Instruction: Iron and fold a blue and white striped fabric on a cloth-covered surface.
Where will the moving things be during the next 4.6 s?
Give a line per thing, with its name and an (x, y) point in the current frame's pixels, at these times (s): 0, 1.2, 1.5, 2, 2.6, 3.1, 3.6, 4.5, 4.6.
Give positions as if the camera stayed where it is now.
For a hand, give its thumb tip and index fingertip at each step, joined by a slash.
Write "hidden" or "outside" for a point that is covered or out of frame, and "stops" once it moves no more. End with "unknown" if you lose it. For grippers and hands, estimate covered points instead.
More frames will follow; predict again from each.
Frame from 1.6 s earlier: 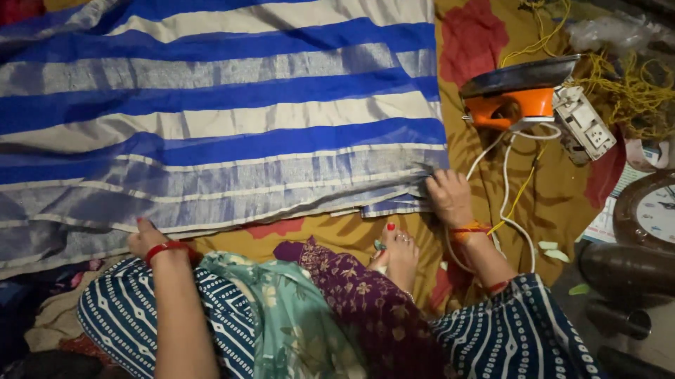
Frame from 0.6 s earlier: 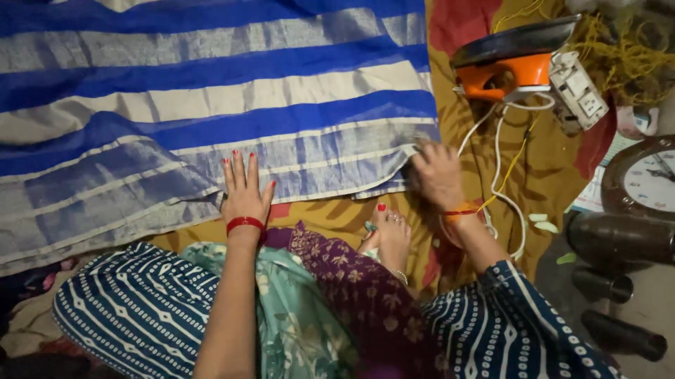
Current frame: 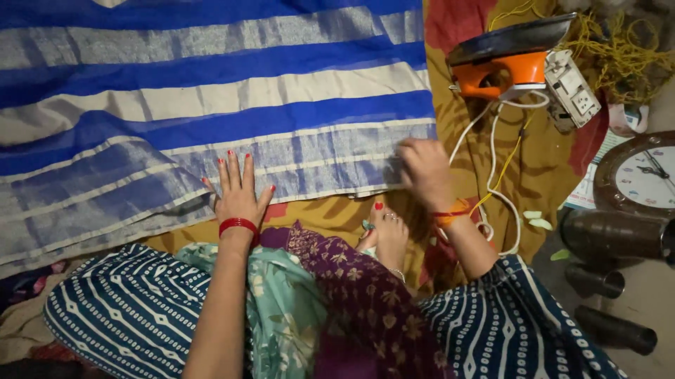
blue and white striped fabric: (221, 65) (163, 57) (166, 54) (147, 70) (98, 85) (98, 79) (115, 63) (59, 60) (62, 55)
left hand: (271, 187)/(248, 155) (225, 184)/(176, 150) (226, 190)/(178, 153) (55, 173)/(64, 176) (55, 201)/(15, 196) outside (144, 107)/(103, 60) (95, 79)/(62, 48) (99, 85)/(33, 44)
right hand: (404, 168)/(400, 150) (402, 163)/(407, 130) (407, 167)/(410, 134) (401, 142)/(371, 103) (143, 189)/(115, 163) (149, 193)/(120, 170) (159, 178)/(146, 161) outside (74, 48)/(39, 7)

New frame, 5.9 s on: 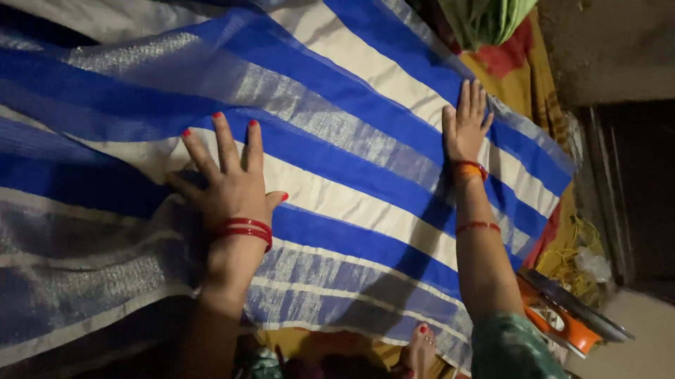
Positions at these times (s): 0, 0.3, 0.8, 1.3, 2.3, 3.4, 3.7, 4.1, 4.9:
blue and white striped fabric: (295, 153) (291, 150) (307, 177) (317, 173) (340, 189) (326, 212) (326, 219) (322, 205) (350, 189)
left hand: (283, 198)/(252, 123) (284, 196)/(253, 126) (287, 186)/(256, 138) (283, 212)/(266, 167) (416, 248)/(426, 212) (441, 155)/(437, 120) (433, 155)/(430, 118) (438, 150)/(435, 114) (439, 260)/(452, 232)
right hand: (444, 106)/(464, 79) (388, 134)/(404, 105) (181, 342)/(168, 298) (310, 322)/(324, 279) (420, 251)/(440, 222) (494, 199)/(510, 187) (493, 214)/(511, 202) (493, 211)/(514, 200) (457, 274)/(483, 260)

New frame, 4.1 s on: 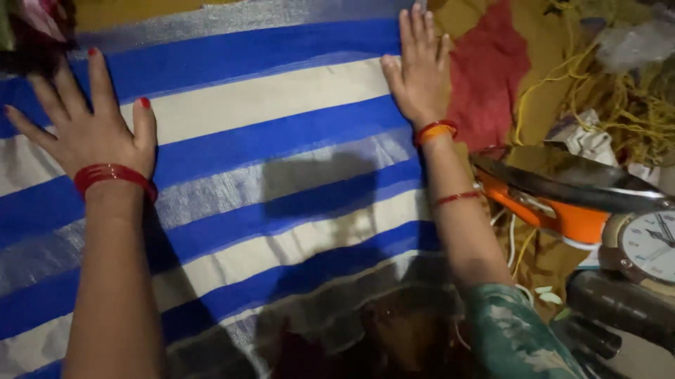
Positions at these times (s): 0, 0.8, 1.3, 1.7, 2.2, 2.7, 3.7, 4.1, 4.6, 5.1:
blue and white striped fabric: (221, 189) (257, 181) (258, 191) (237, 220) (245, 236) (224, 232) stops
orange and white electric iron: (559, 200) (559, 200) (559, 200) (559, 200) (559, 200) (559, 200) (604, 250) (331, 259) (310, 182) (381, 241)
left hand: (139, 98)/(90, 49) (333, 187)/(321, 146) (333, 187)/(319, 146) (332, 246)/(313, 212) (293, 276)/(269, 242) (291, 274)/(269, 239) (290, 271)/(269, 236) (286, 270)/(265, 236) (288, 268)/(268, 234) (300, 268)/(279, 235)
right hand: (385, 55)/(408, 9) (378, 181)/(404, 140) (400, 179)/(436, 144) (345, 235)/(374, 196) (400, 245)/(433, 214) (448, 214)/(484, 206) (593, 234)/(617, 224) (330, 240)/(332, 227) (306, 156)/(328, 152) (386, 206)/(403, 201)

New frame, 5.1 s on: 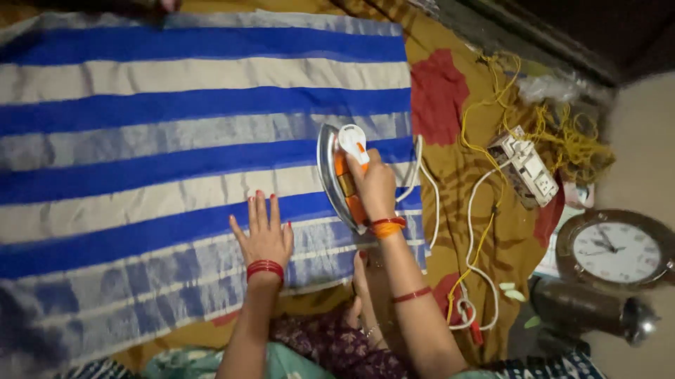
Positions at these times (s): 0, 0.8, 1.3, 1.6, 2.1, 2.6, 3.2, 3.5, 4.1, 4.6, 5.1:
orange and white electric iron: (346, 177) (355, 138) (374, 116) (372, 81) (380, 186) (395, 142) (393, 196) (391, 195) (366, 228) (350, 215) (328, 248)
left hand: (289, 221)/(273, 191) (321, 188)/(309, 158) (323, 186)/(309, 156) (323, 184)/(309, 155) (320, 190)/(307, 160) (323, 190)/(310, 158) (306, 225)/(297, 193) (290, 245)/(281, 214) (209, 250)/(186, 223) (203, 256)/(176, 231) (200, 259)/(174, 233)
right hand: (347, 151)/(361, 155) (356, 115)/(370, 119) (380, 93)/(393, 93) (379, 50)/(392, 55) (384, 166)/(397, 170) (403, 114)/(413, 122) (395, 175)/(407, 168) (393, 173)/(406, 171) (364, 232)/(369, 206) (345, 206)/(364, 196) (331, 260)/(336, 231)

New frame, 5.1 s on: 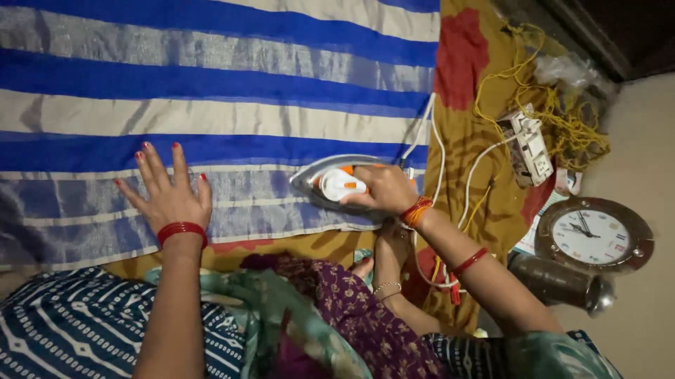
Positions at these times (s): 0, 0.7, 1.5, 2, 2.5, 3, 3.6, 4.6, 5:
orange and white electric iron: (343, 187) (317, 195) (298, 201) (286, 181) (201, 135) (208, 195) (171, 145) (172, 161) (203, 173)
left hand: (198, 178)/(172, 144) (171, 172)/(136, 144) (199, 202)/(147, 147) (142, 179)/(73, 115) (134, 178)/(62, 104) (124, 151)/(56, 106) (102, 113)/(87, 83) (88, 102)/(81, 79) (110, 100)/(101, 73)
right hand: (340, 202)/(348, 174) (313, 210)/(315, 175) (302, 211)/(302, 177) (288, 191)/(296, 166) (184, 135)/(204, 115) (204, 214)/(213, 180) (160, 155)/(186, 127) (169, 166)/(181, 145) (207, 171)/(222, 164)

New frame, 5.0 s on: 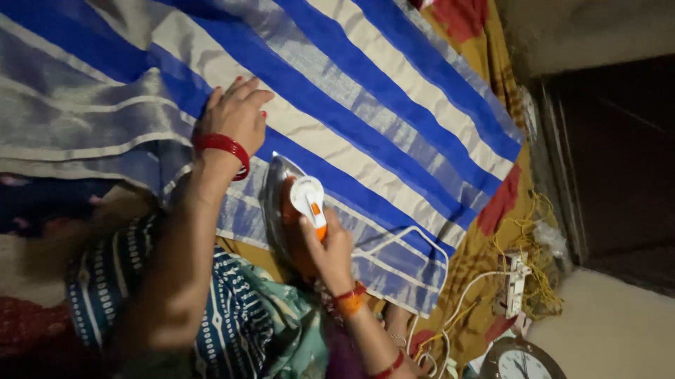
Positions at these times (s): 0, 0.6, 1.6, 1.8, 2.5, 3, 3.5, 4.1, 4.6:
orange and white electric iron: (297, 216) (317, 224) (361, 220) (370, 191) (373, 186) (397, 110) (348, 155) (357, 71) (299, 156)
left hand: (260, 115)/(270, 95) (275, 133)/(267, 81) (269, 128)/(268, 77) (256, 123)/(288, 92) (268, 128)/(268, 81) (278, 122)/(276, 79) (263, 129)/(258, 82) (264, 112)/(259, 68) (241, 107)/(245, 68)
right hand: (305, 218)/(314, 217) (327, 219)/(327, 216) (390, 204)/(379, 210) (395, 176)/(384, 183) (389, 174)/(395, 175) (414, 94)/(423, 100) (354, 145)/(365, 139) (365, 54)/(379, 51) (307, 156)/(322, 148)

